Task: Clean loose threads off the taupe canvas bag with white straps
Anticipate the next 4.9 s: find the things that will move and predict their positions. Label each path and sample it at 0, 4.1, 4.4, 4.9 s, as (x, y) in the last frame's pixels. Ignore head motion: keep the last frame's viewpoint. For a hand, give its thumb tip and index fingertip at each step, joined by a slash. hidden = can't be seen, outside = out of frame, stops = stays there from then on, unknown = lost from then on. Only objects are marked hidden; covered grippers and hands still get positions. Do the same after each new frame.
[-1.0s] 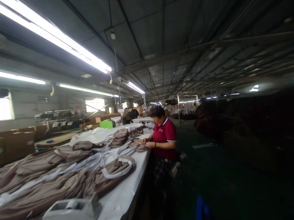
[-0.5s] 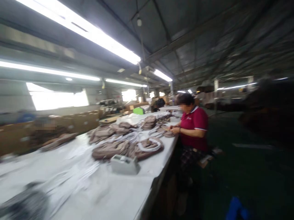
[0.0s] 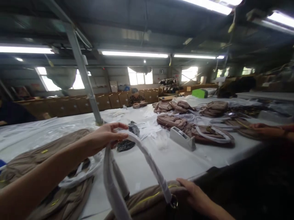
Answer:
taupe canvas bag with white-wrapped straps: (147, 205) (122, 155) (120, 157) (118, 162)
left hand: (130, 133)/(129, 129) (137, 130)/(135, 142) (136, 133)/(135, 143) (137, 136)/(136, 139)
right hand: (182, 196)/(175, 186) (133, 143)/(137, 143) (134, 141)/(135, 142) (137, 143)/(137, 143)

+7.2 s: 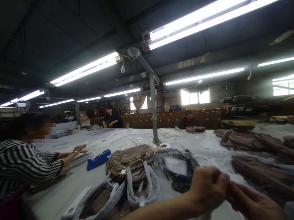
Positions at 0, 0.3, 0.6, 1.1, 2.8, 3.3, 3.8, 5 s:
taupe canvas bag with white-wrapped straps: hidden (209, 210) outside (199, 216) hidden outside outside outside
left hand: (225, 177)/(226, 180) (223, 178)/(222, 174) (228, 170)/(220, 173) (221, 167)/(216, 169) outside/(183, 190) (191, 188)/(184, 190) unknown
right hand: (224, 184)/(223, 183) (221, 180)/(219, 182) (222, 175)/(221, 173) (220, 177)/(222, 182) unknown

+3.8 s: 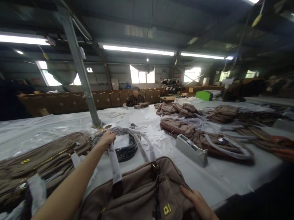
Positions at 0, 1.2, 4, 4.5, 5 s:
taupe canvas bag with white-wrapped straps: (140, 197) (143, 212) (148, 195) (146, 201) (143, 207)
right hand: (182, 185)/(175, 190) (147, 204)/(142, 195) (126, 200)/(135, 188) unknown

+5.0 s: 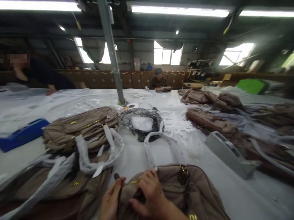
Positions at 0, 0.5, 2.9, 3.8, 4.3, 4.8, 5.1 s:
small white wrapping strip: hidden hidden hidden (188, 133) (155, 158) (127, 166) (126, 168)
left hand: (122, 178)/(124, 179) (123, 187)/(126, 184) unknown
right hand: (130, 200)/(136, 190) (132, 196)/(138, 193) (187, 138)/(183, 134) (188, 134)/(188, 135) (154, 153)/(156, 154) (126, 164)/(131, 165) (126, 164)/(130, 168)

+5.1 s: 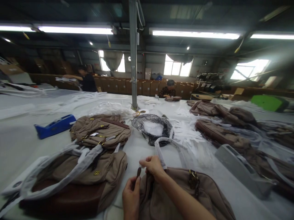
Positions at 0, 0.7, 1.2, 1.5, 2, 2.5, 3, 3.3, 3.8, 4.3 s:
taupe canvas bag with white-wrapped straps: (181, 200) (180, 201) (177, 197) (175, 196) (175, 195) (175, 194) (175, 193) (174, 194) (176, 194) (177, 194)
small white wrapping strip: (141, 166) (137, 173) (136, 174) (135, 176) (132, 176) (133, 175) (133, 176) (133, 176) (136, 173) (136, 173)
left hand: (140, 177)/(139, 178) (138, 182)/(138, 181) (137, 182)/(134, 177) (135, 181)/(136, 180) (133, 181)/(133, 177) (134, 181)/(135, 181) (135, 180)/(132, 178) (136, 179)/(137, 179) stops
right hand: (141, 162)/(144, 166) (138, 174)/(142, 177) (135, 180)/(141, 180) (136, 172)/(141, 179) (135, 177)/(136, 179) (135, 177)/(134, 178) (136, 177)/(134, 179) (136, 177)/(134, 179) (139, 175)/(136, 178) (141, 175)/(138, 178)

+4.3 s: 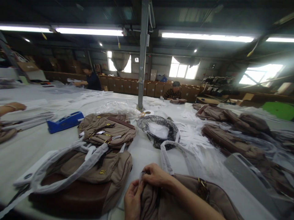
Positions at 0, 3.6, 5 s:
taupe canvas bag with white-wrapped straps: (185, 204) hidden (181, 209)
right hand: (146, 178)/(143, 181) (239, 193)/(234, 196) (141, 183)/(146, 181)

